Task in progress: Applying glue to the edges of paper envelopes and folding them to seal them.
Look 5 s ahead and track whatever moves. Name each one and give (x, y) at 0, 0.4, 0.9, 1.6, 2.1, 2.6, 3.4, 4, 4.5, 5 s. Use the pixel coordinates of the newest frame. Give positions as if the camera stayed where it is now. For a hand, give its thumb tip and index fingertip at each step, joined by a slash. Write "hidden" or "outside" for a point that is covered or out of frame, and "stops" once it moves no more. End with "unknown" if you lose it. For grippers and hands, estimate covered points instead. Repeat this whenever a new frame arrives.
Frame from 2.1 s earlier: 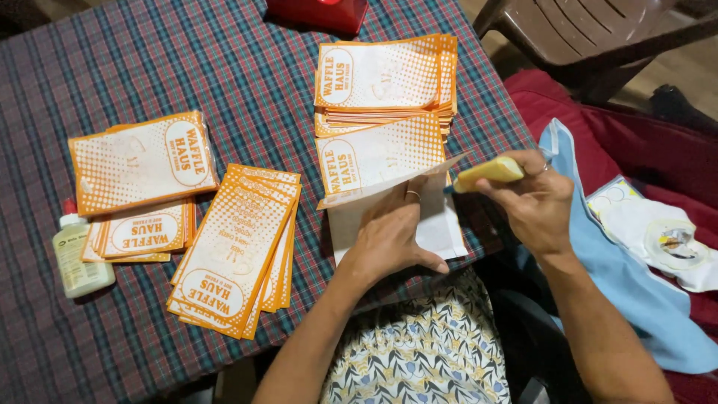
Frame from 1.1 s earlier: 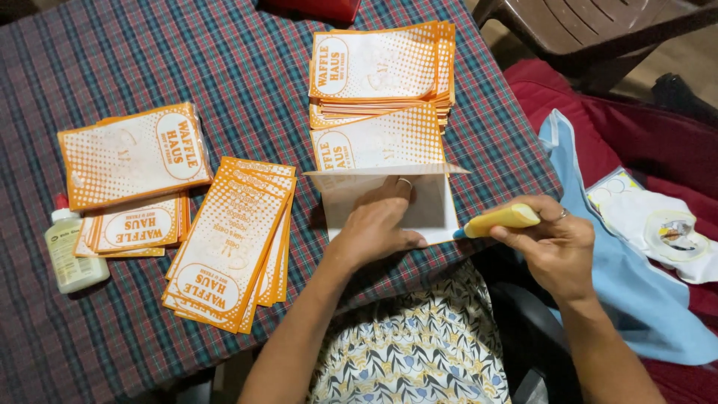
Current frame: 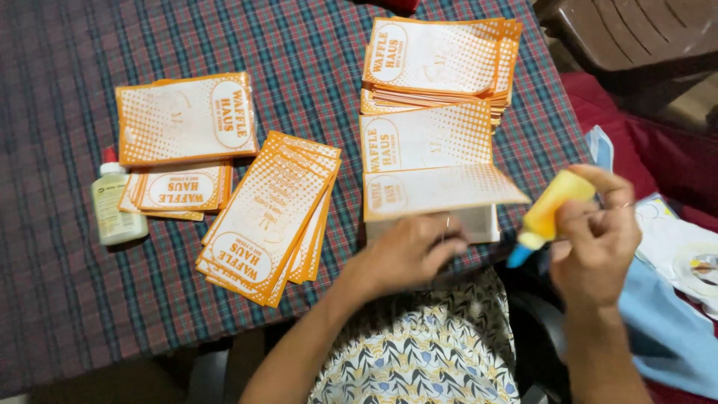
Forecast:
yellow glue bottle with blue nozzle: (550, 211) (554, 194) stops
orange and white paper envelope: (435, 200) (435, 205) (435, 204) (433, 202) (433, 204) (433, 203) (426, 208) (434, 210) (420, 273) (257, 217)
left hand: (462, 247)/(463, 246) (413, 253)/(419, 247) (391, 248)/(404, 239) (386, 246)/(401, 239) (377, 253)/(394, 236) (375, 255)/(394, 235) (448, 211)/(454, 169) (485, 263)/(435, 181) (388, 269)/(393, 240) (282, 193)/(255, 165)
right hand: (568, 200)/(579, 172) (548, 192)/(562, 164) (493, 249)/(488, 238) (492, 248)/(484, 237) (489, 250)/(484, 237) (489, 232)/(481, 205) (493, 245)/(480, 176) (492, 247)/(477, 170) (467, 208)/(456, 171) (464, 183)/(452, 165)

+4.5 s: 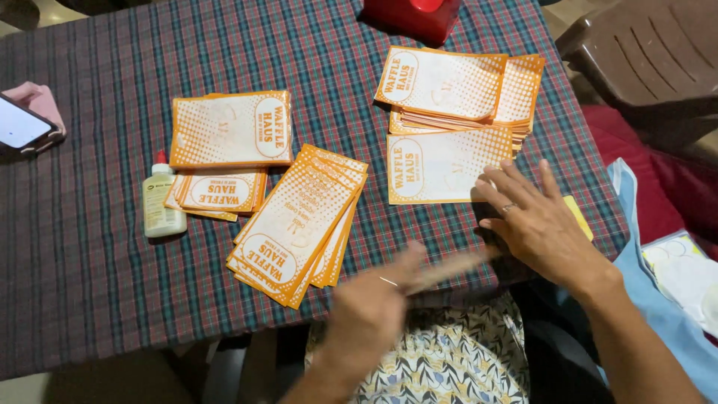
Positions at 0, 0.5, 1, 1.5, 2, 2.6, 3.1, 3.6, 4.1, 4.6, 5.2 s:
yellow glue bottle with blue nozzle: (577, 215) (577, 215) (577, 215) (577, 215) (577, 215) (577, 215) (577, 215) (556, 215) (586, 206) (557, 203) (558, 219)
orange and white paper envelope: (440, 272) (294, 216) (289, 234) stops
orange and white paper envelope: (448, 166) (448, 166) (446, 170) (444, 189) (450, 224) (458, 219) (452, 221) (454, 220) (446, 214) (447, 198) (446, 212)
left hand: (407, 275)/(413, 247) (311, 200)/(291, 172) (429, 215)/(427, 182) (415, 203)/(418, 201) (426, 201)/(419, 201) (432, 258)/(439, 256) (389, 232)/(400, 211) (413, 226)/(435, 200) (478, 237)/(471, 192) (485, 244)/(481, 189) (479, 250)/(471, 194)
right hand: (485, 226)/(475, 190) (483, 202)/(471, 184) (514, 193)/(512, 162) (524, 179)/(529, 157) (476, 238)/(472, 234) (471, 235)/(494, 224) (501, 228)/(483, 201) (554, 222)/(576, 192) (584, 210)/(598, 194) (556, 210)/(577, 193) (559, 225)/(574, 207)

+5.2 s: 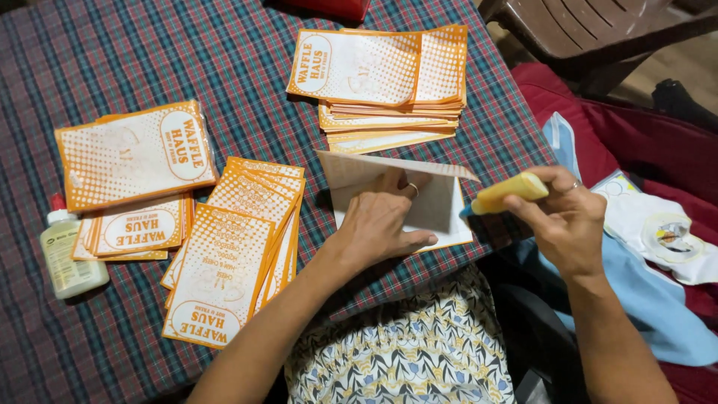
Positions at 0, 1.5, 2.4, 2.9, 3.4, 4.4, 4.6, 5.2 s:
yellow glue bottle with blue nozzle: (507, 194) (473, 214) (514, 177) stops
left hand: (437, 237)/(421, 180) (409, 208)/(408, 197) (431, 248)/(429, 249) (407, 248)/(405, 267) (426, 264)/(427, 253) (416, 244)/(420, 240) (417, 247)/(419, 244) (413, 250)/(418, 247)
right hand: (510, 198)/(522, 177) (488, 210)/(496, 199) (475, 231)/(467, 218) (471, 247)/(455, 235) (474, 249)/(458, 235) (463, 247)/(450, 239) stops

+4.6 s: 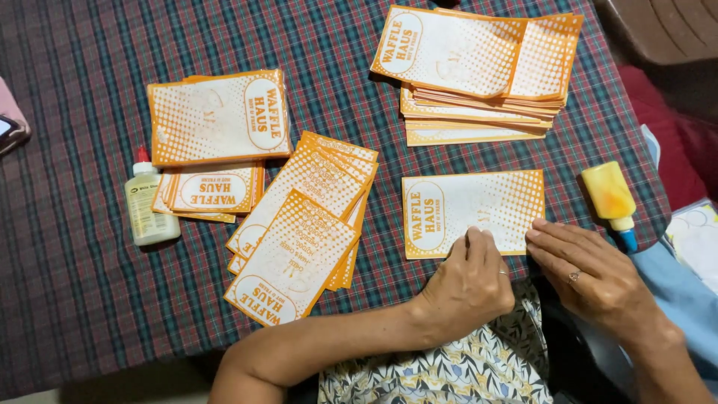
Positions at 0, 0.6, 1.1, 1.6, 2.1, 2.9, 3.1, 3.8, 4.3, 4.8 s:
orange and white paper envelope: (473, 213) (473, 213) (477, 214) (476, 214) (476, 214) (478, 216) (473, 215) (476, 217) (469, 272) (304, 240)
left hand: (488, 252)/(490, 249) (480, 254)/(486, 252) (433, 247)/(439, 233) (406, 239)/(438, 231) (420, 228)/(467, 210) (419, 224)/(457, 164) (504, 236)/(504, 191) (405, 182)/(404, 144) (326, 121)/(315, 96) outside/(38, 148)
right hand: (539, 261)/(526, 248) (540, 261)/(529, 249) (538, 263)/(524, 248) (535, 265)/(521, 248) (540, 255)/(525, 238) (531, 252)/(533, 174) (529, 254)/(533, 178) (523, 266)/(524, 188) (551, 289)/(512, 280) (319, 193)/(304, 178)

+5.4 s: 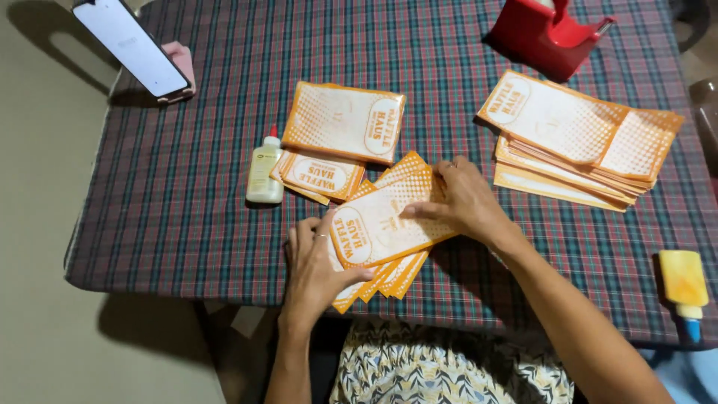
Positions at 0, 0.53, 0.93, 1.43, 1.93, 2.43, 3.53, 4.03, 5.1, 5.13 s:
stack of orange and white envelopes: (381, 236) (408, 227) (438, 212) (430, 204) (338, 187) (277, 187) (308, 183) stops
orange and white paper envelope: (550, 118) (550, 118) (550, 118) (550, 118) (550, 118) (550, 118) (550, 118) (557, 130) (550, 248) (551, 248)
left hand: (376, 277)/(328, 210) (406, 226)/(378, 171) (425, 228)/(397, 182) (444, 232)/(404, 193) (342, 185)/(324, 171) (285, 182)/(257, 179) (279, 141)/(265, 125) (393, 163)/(387, 155) (522, 282)/(533, 277) (528, 283)/(533, 278)
right hand: (408, 213)/(433, 174) (455, 227)/(437, 181) (434, 259)/(476, 156) (428, 249)/(438, 220) (427, 159)/(423, 139) (358, 129)/(394, 100) (392, 121)/(416, 95) (575, 172)/(568, 163) (634, 299)/(637, 278) (636, 299)/(637, 278)

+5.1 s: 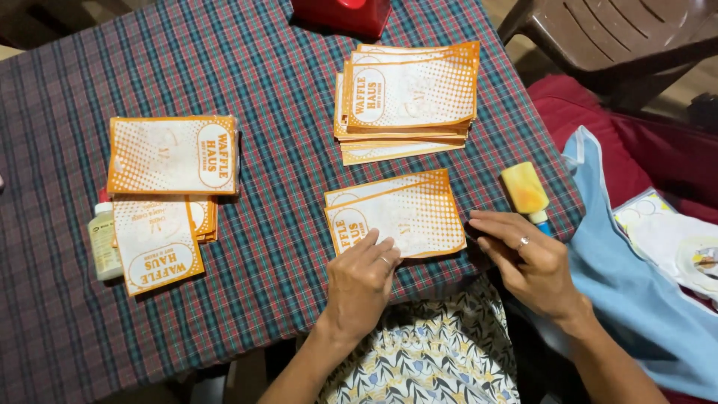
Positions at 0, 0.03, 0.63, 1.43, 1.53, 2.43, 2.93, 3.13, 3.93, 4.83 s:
yellow glue bottle with blue nozzle: (525, 191) (525, 191) (525, 191) (525, 191) (525, 191) (523, 191) (509, 177) (489, 179) (503, 222) (411, 264)
orange and white paper envelope: (396, 222) (396, 222) (395, 222) (396, 229) (397, 228) (393, 227) (390, 198) (390, 201) (393, 213) (387, 197)
left hand: (397, 258)/(402, 251) (402, 257)/(402, 251) (402, 255)/(389, 256) (397, 256)/(384, 255) (394, 251)/(386, 249) (428, 235)/(423, 250) (438, 231)/(433, 185) (437, 232)/(431, 185) (456, 254)/(420, 210) (423, 206)/(432, 204)
right hand: (481, 240)/(473, 221) (481, 240)/(472, 222) (482, 230)/(473, 228) (481, 244)/(449, 248) (480, 242)/(450, 239) (512, 217)/(539, 168) (502, 188)/(526, 164) (486, 185)/(503, 159) (501, 229)/(508, 221) (405, 268)/(408, 251)

